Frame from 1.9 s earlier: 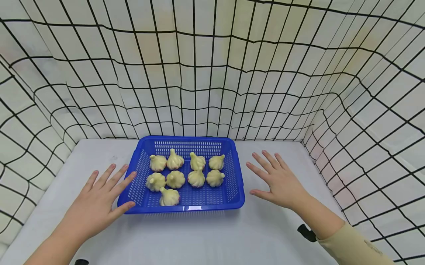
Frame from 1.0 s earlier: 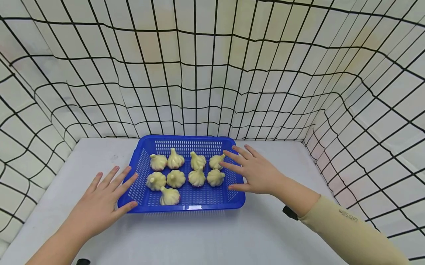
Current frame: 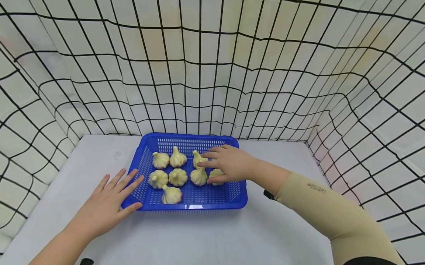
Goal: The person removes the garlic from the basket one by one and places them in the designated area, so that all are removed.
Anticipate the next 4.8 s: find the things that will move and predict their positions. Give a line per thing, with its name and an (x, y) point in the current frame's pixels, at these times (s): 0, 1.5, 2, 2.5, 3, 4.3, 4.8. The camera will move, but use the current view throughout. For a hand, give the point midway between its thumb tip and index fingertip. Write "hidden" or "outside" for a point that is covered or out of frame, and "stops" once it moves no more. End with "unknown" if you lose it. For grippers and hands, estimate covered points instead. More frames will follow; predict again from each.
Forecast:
white garlic bulb: (172, 195) (172, 195) (172, 195) (174, 196) (175, 196) (188, 169) (211, 154)
right hand: (194, 173) (160, 185) (158, 191) (162, 190) (166, 188) (181, 161) (204, 146)

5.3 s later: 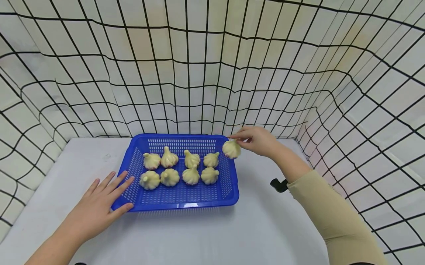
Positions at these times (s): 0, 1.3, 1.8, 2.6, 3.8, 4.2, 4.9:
white garlic bulb: (231, 149) (243, 155) (241, 158) stops
right hand: (226, 140) (238, 148) (236, 153) (237, 152) (240, 151) (239, 147) (231, 146)

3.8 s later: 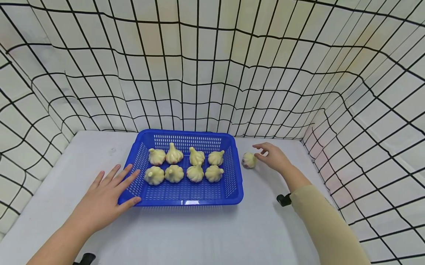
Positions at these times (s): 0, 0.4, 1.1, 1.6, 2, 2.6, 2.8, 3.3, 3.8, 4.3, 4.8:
white garlic bulb: (214, 174) (214, 174) (214, 174) (214, 174) (214, 174) (214, 174) (214, 174) (213, 174) (214, 174) (216, 168) (220, 159)
right hand: (246, 151) (245, 147) (237, 145) (224, 154) (216, 163) (212, 172) (211, 173) (210, 174) (210, 170) (212, 162) (216, 153)

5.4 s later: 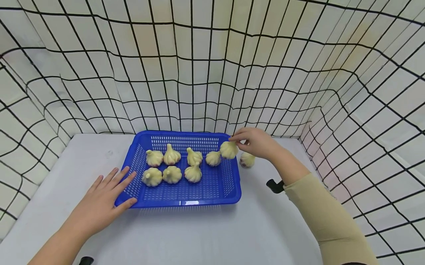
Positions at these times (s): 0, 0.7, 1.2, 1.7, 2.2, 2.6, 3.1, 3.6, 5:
white garlic bulb: (228, 149) (253, 149) (264, 153) (266, 155) (262, 159) (260, 159) (260, 159) (259, 160) (263, 157)
right hand: (225, 143) (250, 142) (262, 146) (263, 149) (260, 152) (257, 153) (258, 156) (257, 157) (260, 151)

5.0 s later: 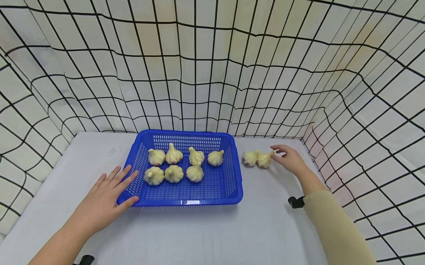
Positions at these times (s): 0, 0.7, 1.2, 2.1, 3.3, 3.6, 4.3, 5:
white garlic bulb: (195, 174) (195, 174) (195, 174) (195, 174) (195, 174) (195, 173) (196, 171) (198, 164)
right hand: (262, 151) (254, 148) (240, 144) (203, 148) (190, 166) (189, 166) (190, 165) (194, 158)

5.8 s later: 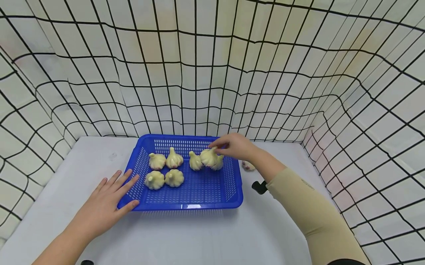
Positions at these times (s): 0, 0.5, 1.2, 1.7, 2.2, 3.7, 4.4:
white garlic bulb: (209, 158) (218, 153) (242, 149) (264, 150) (280, 154) (278, 164) (278, 165)
right hand: (205, 150) (215, 146) (238, 142) (261, 142) (277, 145) (274, 157) (274, 155)

